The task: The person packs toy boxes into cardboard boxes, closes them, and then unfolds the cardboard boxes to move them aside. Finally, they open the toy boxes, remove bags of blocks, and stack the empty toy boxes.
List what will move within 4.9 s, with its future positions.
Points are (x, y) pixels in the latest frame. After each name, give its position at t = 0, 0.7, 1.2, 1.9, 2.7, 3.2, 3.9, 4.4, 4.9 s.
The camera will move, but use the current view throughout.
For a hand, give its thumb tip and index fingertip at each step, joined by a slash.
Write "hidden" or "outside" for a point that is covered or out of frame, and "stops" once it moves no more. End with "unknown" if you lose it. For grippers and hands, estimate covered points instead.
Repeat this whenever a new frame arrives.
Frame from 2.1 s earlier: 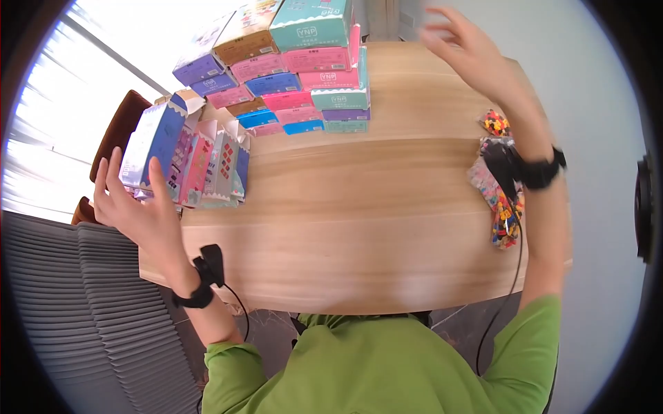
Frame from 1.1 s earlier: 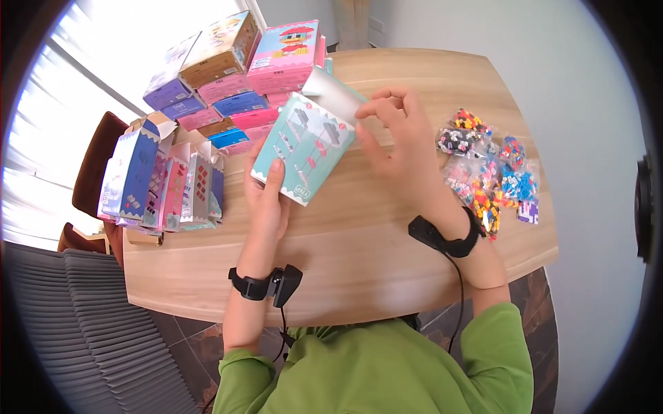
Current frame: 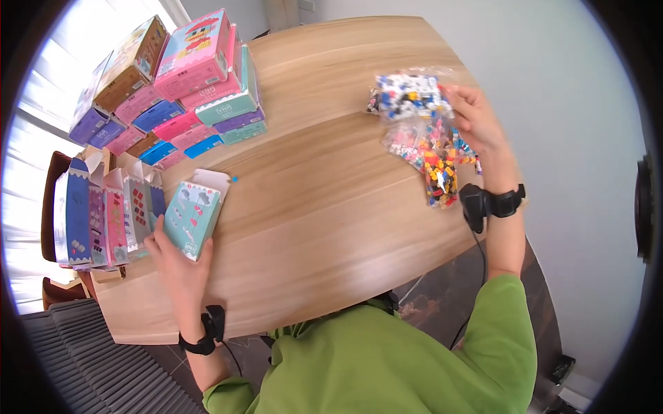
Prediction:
teal toy box: (194, 215) (196, 186) (167, 211) (195, 207) stops
pink duck toy box: (194, 52) (194, 52) (202, 56) (275, 153) (271, 167) (184, 198) (163, 198) (174, 204) (174, 204)
pink toy box with scalloped trim: (212, 91) (212, 91) (212, 91) (212, 91) (212, 91) (212, 91) (212, 91) (215, 72) (247, 152)
bag of white, blue and black blocks: (411, 95) hidden hidden (421, 117) stops
bag of pink blocks: hidden hidden hidden hidden hidden (421, 73) (450, 90) (463, 99) (463, 99)
left hand: (204, 242)/(160, 217) (209, 205)/(179, 177) (215, 201)/(190, 175) (240, 162)/(221, 129) (263, 183)/(204, 134) (194, 228)/(146, 199) (205, 211)/(175, 181) (239, 149)/(233, 129) (216, 153)/(207, 133)
right hand: (446, 89)/(432, 90) (227, 22)/(248, 12) (224, 26)/(240, 24) (305, 136)/(295, 102) (303, 155)/(300, 150) (459, 77)/(458, 75) (330, 34)/(335, 11) (238, 47)/(263, 38) (293, 138)/(282, 101)

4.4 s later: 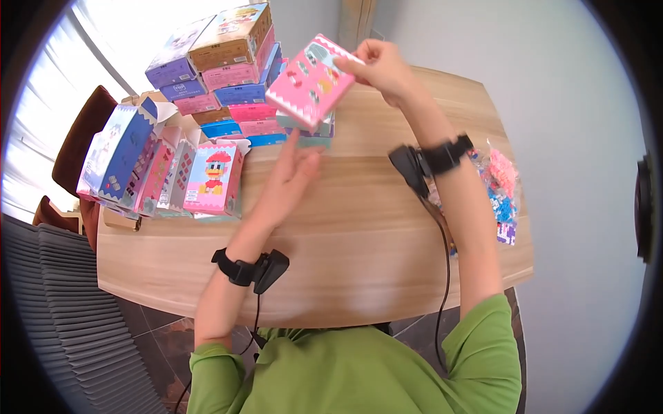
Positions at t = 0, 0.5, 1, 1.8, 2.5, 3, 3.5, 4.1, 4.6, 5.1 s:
pink toy box with scalloped trim: (314, 81) (320, 160) (317, 169) (218, 155) (211, 171) stops
teal toy box: (316, 121) (316, 121) (316, 121) (316, 121) (316, 121) (316, 121) (318, 93) (310, 97) (355, 98) (355, 98)
purple rabbit toy box: (311, 130) (311, 130) (311, 130) (311, 130) (311, 130) (320, 127) (329, 124) (326, 131) hidden hidden
brown and blue straw-hat character toy box: (231, 36) (231, 36) (231, 36) (231, 36) (231, 36) (231, 36) (216, 44) (235, 36) (289, 25) (289, 25)
stack of colorful toy boxes: (223, 93) (223, 93) (223, 93) (223, 93) (223, 93) (223, 93) (226, 82) (229, 80) (265, 84) (265, 84)
bag of red, yellow and white blocks: hidden hidden hidden (484, 154) (474, 192) (467, 215) stops
left hand: (312, 156)/(306, 135) (293, 152)/(283, 130) (293, 160)/(280, 135) (240, 185)/(185, 147) (213, 105)/(170, 56) (120, 58)/(125, 55) (147, 83)/(145, 78) (164, 80)/(161, 78) (185, 74)/(182, 78) (126, 101)/(164, 51)
right hand: (336, 65)/(359, 66) (366, 163)/(363, 129) (373, 158)/(378, 139) (505, 157)/(500, 169) (359, 114)/(368, 97) (350, 89)/(342, 103) (347, 72)/(330, 96) (342, 68)/(329, 96) (392, 70)/(377, 89) (383, 137)/(389, 159)

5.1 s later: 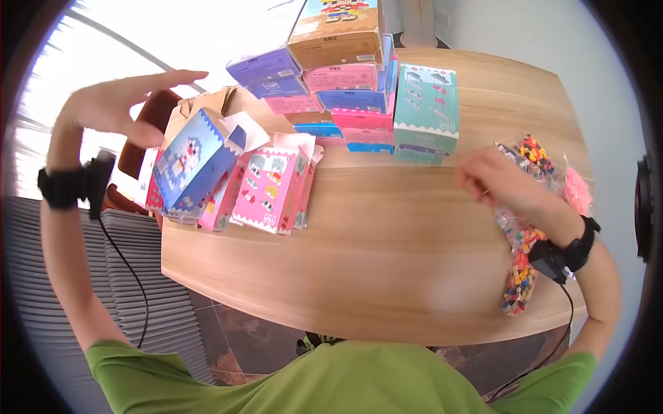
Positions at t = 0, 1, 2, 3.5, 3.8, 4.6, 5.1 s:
blue cartoon cat toy box: (197, 160) (180, 174) (189, 154) (241, 179) stops
pink toy box with scalloped trim: (269, 186) (258, 186) (256, 188) (288, 183) (279, 203) (273, 192) (279, 187)
left hand: (166, 147)/(200, 76) (187, 191)/(161, 148) (131, 209)/(158, 195) (268, 205)/(229, 178) (180, 224)/(137, 209) (157, 217)/(170, 205) (250, 277)/(257, 279)
right hand: (458, 161)/(463, 184) (270, 173)/(292, 152) (256, 172)/(288, 143) (287, 139)/(289, 131) (262, 160)/(284, 132) (273, 168)/(298, 156) (436, 50)/(450, 22)

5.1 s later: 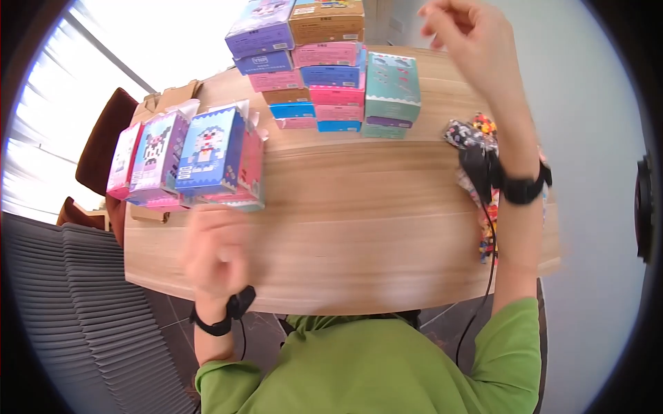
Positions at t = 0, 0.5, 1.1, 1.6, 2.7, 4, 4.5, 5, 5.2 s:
teal toy box: (393, 88) (391, 91) (385, 159) (366, 163) (196, 135) stops
purple rabbit toy box: (388, 122) (388, 122) (388, 122) (388, 122) (388, 122) (401, 101) (386, 166) (339, 188) (335, 191)
bag of pink blocks: hidden hidden hidden hidden hidden hidden hidden (483, 168) (547, 163)
left hand: (234, 228)/(244, 226) (370, 203)/(380, 194) (367, 158)/(346, 125) (359, 160)/(327, 123) (347, 226)/(354, 169) (362, 223)/(364, 197) (373, 174)/(343, 144) (333, 183)/(317, 157) (323, 199)/(305, 153)
right hand: (411, 22)/(420, 8) (399, 67)/(407, 66) (428, 173)/(437, 160) (417, 169)/(416, 163) (499, 183)/(505, 173) (397, 77)/(408, 74) (411, 175)/(409, 172) (503, 161)/(510, 175) (559, 141)/(567, 167)

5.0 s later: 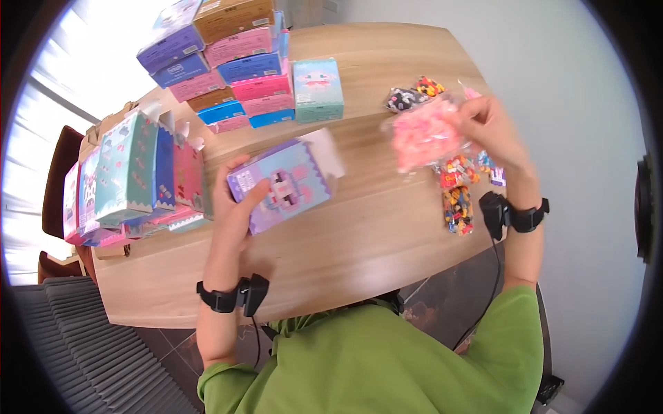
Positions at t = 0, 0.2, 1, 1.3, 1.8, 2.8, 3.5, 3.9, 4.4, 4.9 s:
purple rabbit toy box: (280, 184) (279, 187) (282, 189) (287, 186) (301, 174) (294, 182) (46, 202) (58, 202) stops
mint toy box with white character: (318, 89) (318, 89) (318, 89) (318, 89) (318, 89) (318, 89) (315, 91) (324, 106) (293, 156) (283, 163)
bag of pink blocks: (426, 135) (502, 117) (488, 200) stops
left hand: (267, 182)/(248, 159) (265, 200)/(236, 157) (256, 237)/(268, 165) (267, 228)/(267, 161) (298, 233)/(267, 152) (290, 237)/(261, 154) (55, 219)/(39, 209) (59, 242)/(59, 223) (271, 161)/(264, 144) (269, 167)/(225, 137)
right hand: (451, 122)/(461, 136) (514, 91)/(528, 117) (508, 185)/(514, 183) (399, 246)/(393, 190) (321, 157)/(316, 150) (307, 180)/(312, 150) (306, 97)/(323, 62) (335, 87)/(356, 82) (344, 142)/(337, 134) (328, 142)/(330, 137)

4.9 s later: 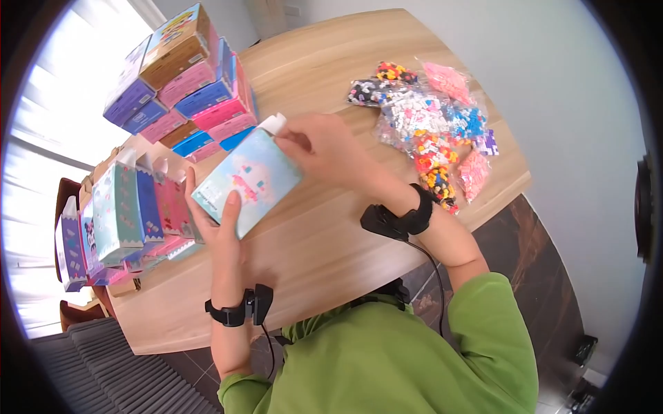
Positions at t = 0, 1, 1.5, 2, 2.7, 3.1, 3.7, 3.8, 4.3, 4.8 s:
mint toy box with white character: (247, 182) (255, 193) (284, 199) (58, 237) (80, 231) stops
brown and blue straw-hat character toy box: (177, 46) (177, 46) (177, 46) (177, 46) (194, 30) (243, 171) (244, 186) (249, 188) (249, 186) (258, 210)
left hand: (232, 190)/(193, 169) (244, 204)/(208, 180) (271, 236)/(256, 182) (68, 263)/(49, 260) (249, 230)/(195, 173) (220, 188)/(194, 159) (231, 194)/(208, 166) (233, 196)/(208, 166) (239, 192)/(204, 166) (248, 255)/(189, 195)
right hand: (282, 153)/(284, 148) (427, 82)/(411, 71) (363, 69)/(350, 47) (321, 40)/(318, 22) outside (274, 146)/(283, 145) (286, 170)/(257, 129) (299, 180)/(260, 140) (295, 167)/(282, 161) (346, 140)/(334, 133)

